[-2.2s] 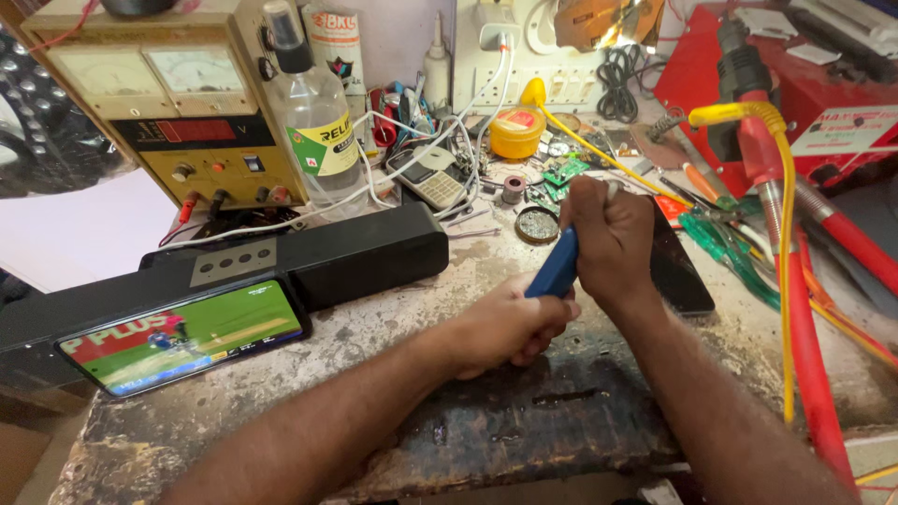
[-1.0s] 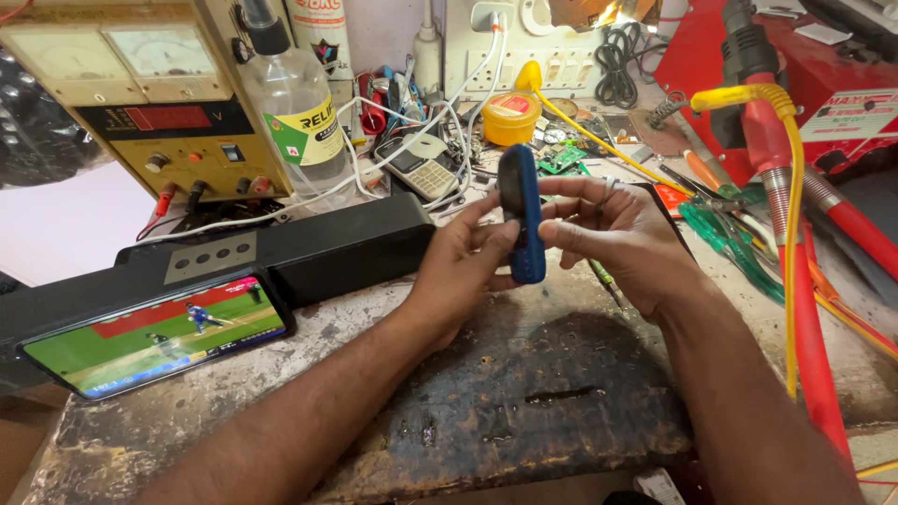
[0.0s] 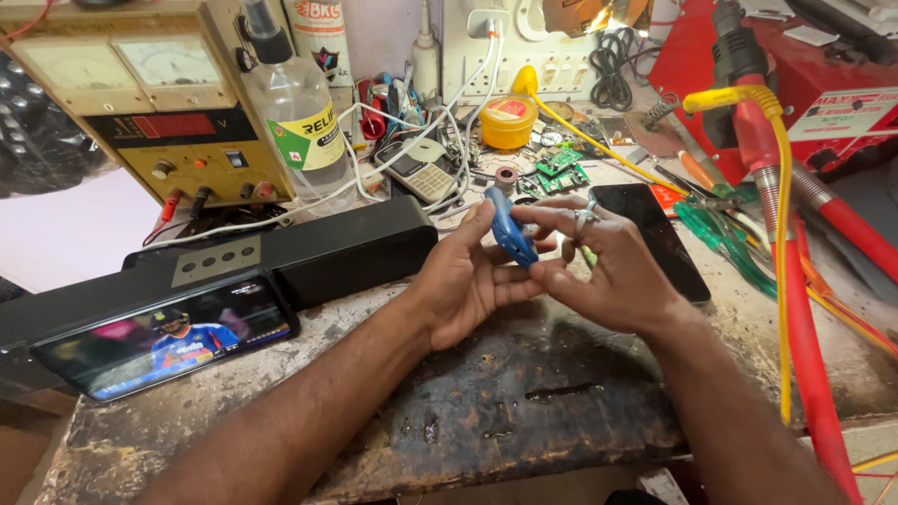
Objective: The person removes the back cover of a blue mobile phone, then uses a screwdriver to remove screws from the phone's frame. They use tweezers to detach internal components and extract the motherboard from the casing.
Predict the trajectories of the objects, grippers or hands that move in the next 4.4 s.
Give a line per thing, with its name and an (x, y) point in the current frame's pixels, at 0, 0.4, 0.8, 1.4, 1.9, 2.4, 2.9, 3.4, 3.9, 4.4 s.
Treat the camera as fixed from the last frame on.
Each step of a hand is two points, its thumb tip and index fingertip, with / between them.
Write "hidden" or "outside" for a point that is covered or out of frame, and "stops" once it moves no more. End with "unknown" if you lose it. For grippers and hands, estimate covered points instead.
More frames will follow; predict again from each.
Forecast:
blue keypad phone: (511, 229) (508, 225) (506, 214) (511, 219) (511, 215) (510, 221) (516, 233) (523, 230) (516, 240) (531, 243)
blue phone back cover: (515, 229) (512, 226) (511, 214) (518, 216) (520, 214) (516, 222) (522, 233) (530, 228) (574, 275) (576, 246)
left hand: (479, 203)/(524, 218) (473, 192)/(527, 219) (508, 217)/(472, 176) (538, 253)/(479, 166) (535, 251)/(474, 165) (523, 246)/(475, 173) (523, 242)/(507, 181) (529, 248)/(507, 180) (500, 250)/(531, 209) (533, 242)/(547, 218)
right hand: (538, 269)/(519, 213) (530, 250)/(514, 204) (547, 257)/(524, 216) (541, 272)/(527, 195) (544, 273)/(526, 190) (548, 289)/(536, 209) (540, 293)/(546, 202) (545, 289)/(534, 219) (597, 303)/(598, 266) (560, 237)/(560, 203)

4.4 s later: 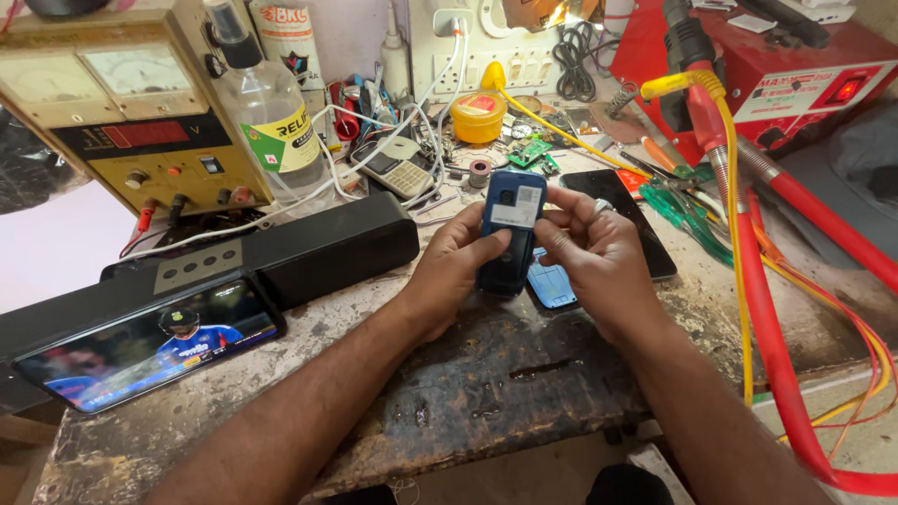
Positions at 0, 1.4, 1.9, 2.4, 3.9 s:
blue keypad phone: (509, 233) (476, 229) (484, 232) (496, 240) (509, 283)
black phone battery: (505, 254) (551, 256) (567, 253) hidden hidden
left hand: (511, 232)/(523, 208) (472, 203)/(488, 206) (474, 206)/(494, 203) (483, 218)/(471, 194) (510, 269)/(489, 243)
right hand: (537, 225)/(535, 193) (554, 252)/(573, 235) (543, 261)/(568, 243) (504, 300)/(528, 236) (371, 253)/(372, 187)

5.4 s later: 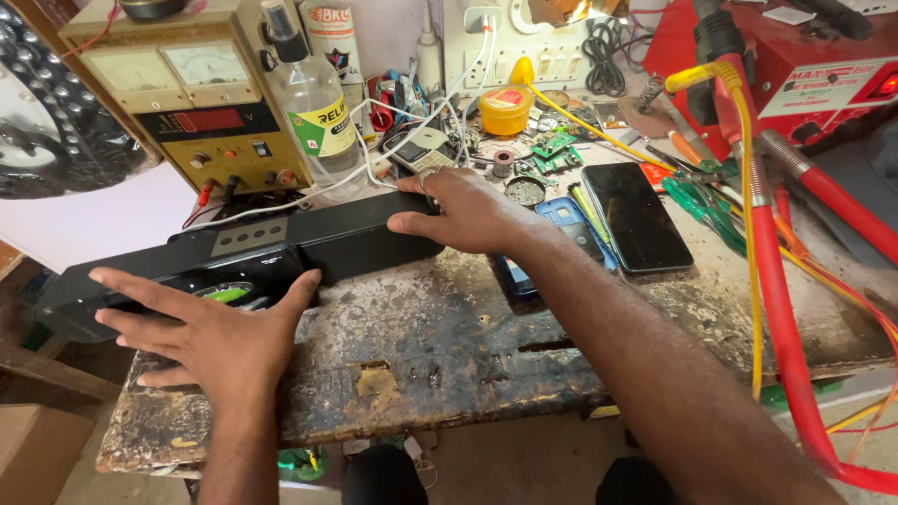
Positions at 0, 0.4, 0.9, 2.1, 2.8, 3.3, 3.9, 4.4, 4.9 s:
yellow-handled screwdriver: hidden hidden hidden hidden (541, 231) (544, 180) (551, 212) (580, 209) (586, 225)
left hand: (307, 282)/(94, 278) (295, 283)/(88, 268) (278, 288)/(61, 290) (217, 448)/(193, 441) (570, 494)/(540, 438) unknown
right hand: (396, 229)/(405, 186) (387, 231)/(399, 185) (382, 229)/(391, 170) (457, 341)/(457, 314) (529, 252)/(525, 233) (549, 197)/(534, 191) (552, 231)/(555, 157) (579, 207)/(586, 153) (590, 240)/(606, 177)

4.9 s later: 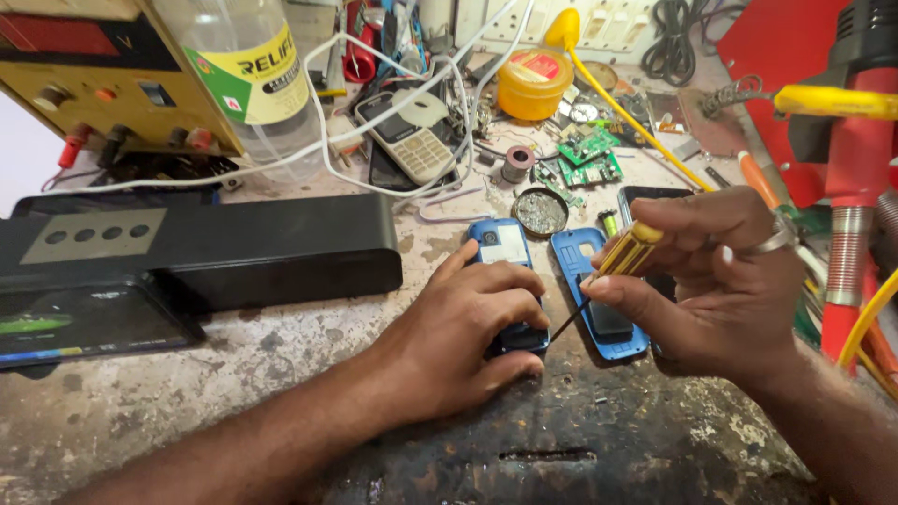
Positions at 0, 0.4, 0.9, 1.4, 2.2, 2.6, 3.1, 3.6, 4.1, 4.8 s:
blue keypad phone: (508, 285) (509, 283) (514, 283) (517, 281) (513, 282) (508, 281) (512, 275) (509, 280) (512, 279) (529, 287)
yellow-handled screwdriver: (609, 272) (603, 271) (612, 284) (605, 287) (596, 299) (593, 300) (593, 309) (598, 309) (593, 313) (714, 166)
left hand: (527, 377)/(532, 334) (531, 375)/(537, 330) (535, 373)/(535, 334) (542, 364)/(547, 331) (536, 368)/(539, 336) (546, 358)/(542, 336) (547, 357)/(533, 345) (531, 361)/(548, 341) (532, 351)/(541, 341) (592, 275)/(584, 271)
right hand: (609, 291)/(649, 214) (606, 291)/(645, 209) (619, 291)/(667, 231) (653, 261)/(630, 223) (647, 291)/(632, 251) (633, 320)/(625, 250) (654, 321)/(620, 286) (654, 306)/(629, 282) (633, 315)/(623, 285) (782, 147)/(792, 123)

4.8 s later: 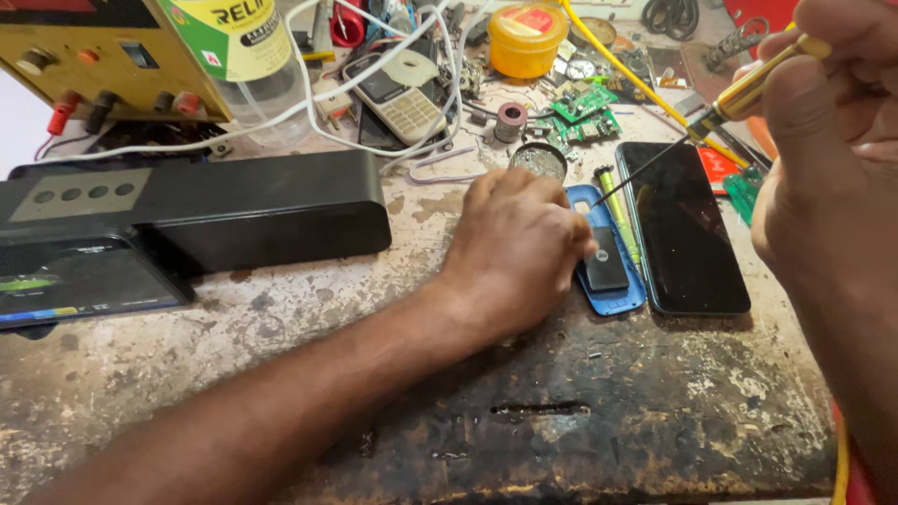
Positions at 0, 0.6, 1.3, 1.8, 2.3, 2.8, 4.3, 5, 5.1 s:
blue keypad phone: (528, 252) (543, 258) (541, 259) (546, 259) (551, 255) (537, 246) (519, 247) (533, 277) (533, 277)
yellow-handled screwdriver: (716, 116) (606, 255) (603, 267) (583, 259) (595, 268) (574, 254) (609, 254) (702, 111) (697, 113)
left hand: (592, 240)/(584, 236) (518, 339)/(543, 275) (522, 343)/(542, 304) (524, 340)/(542, 306) (539, 342)/(545, 305) (526, 325)/(534, 301) (534, 322)/(529, 317) (575, 242)/(572, 238) (567, 227)/(565, 214)
right hand: (787, 89)/(798, 65) (643, 249)/(659, 187) (628, 291)/(660, 211) (638, 257)/(617, 208) (661, 255)/(639, 216) (595, 222)/(577, 176) (659, 210)/(652, 181) (775, 77)/(778, 71) (770, 77)/(775, 67)

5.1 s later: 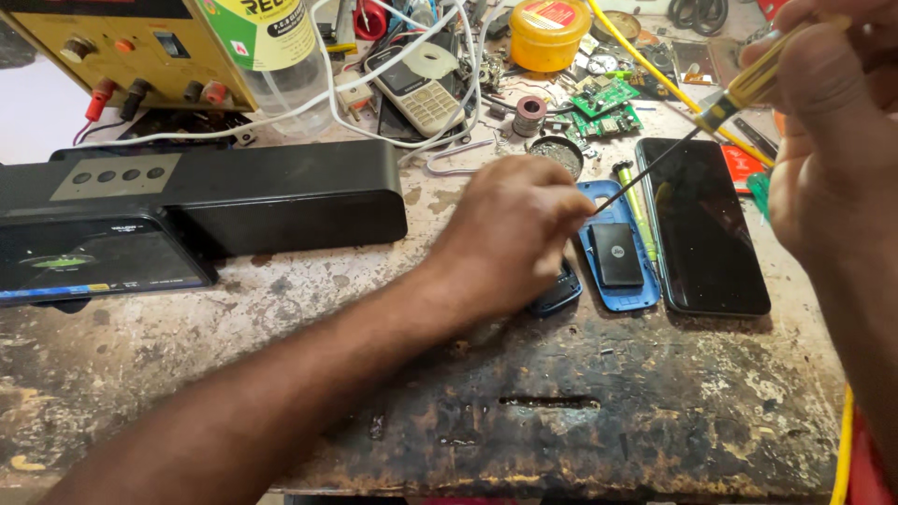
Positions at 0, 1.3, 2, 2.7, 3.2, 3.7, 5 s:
blue keypad phone: (547, 274) (529, 289) (535, 288) (532, 289) stops
yellow-handled screwdriver: (721, 109) (597, 242) (601, 233) (594, 227) (598, 230) (594, 232) (692, 137)
left hand: (583, 224)/(581, 211) (564, 347)/(571, 222) (567, 312)/(568, 283) (564, 319)/(563, 280) (554, 341)/(553, 288) (554, 341)/(552, 285) (517, 389)/(530, 199)
right hand: (799, 72)/(806, 63) (638, 238)/(642, 201) (658, 217)/(639, 178) (663, 208)/(628, 170) (668, 209)/(624, 168) (638, 216)/(619, 159) (705, 113)/(756, 43)

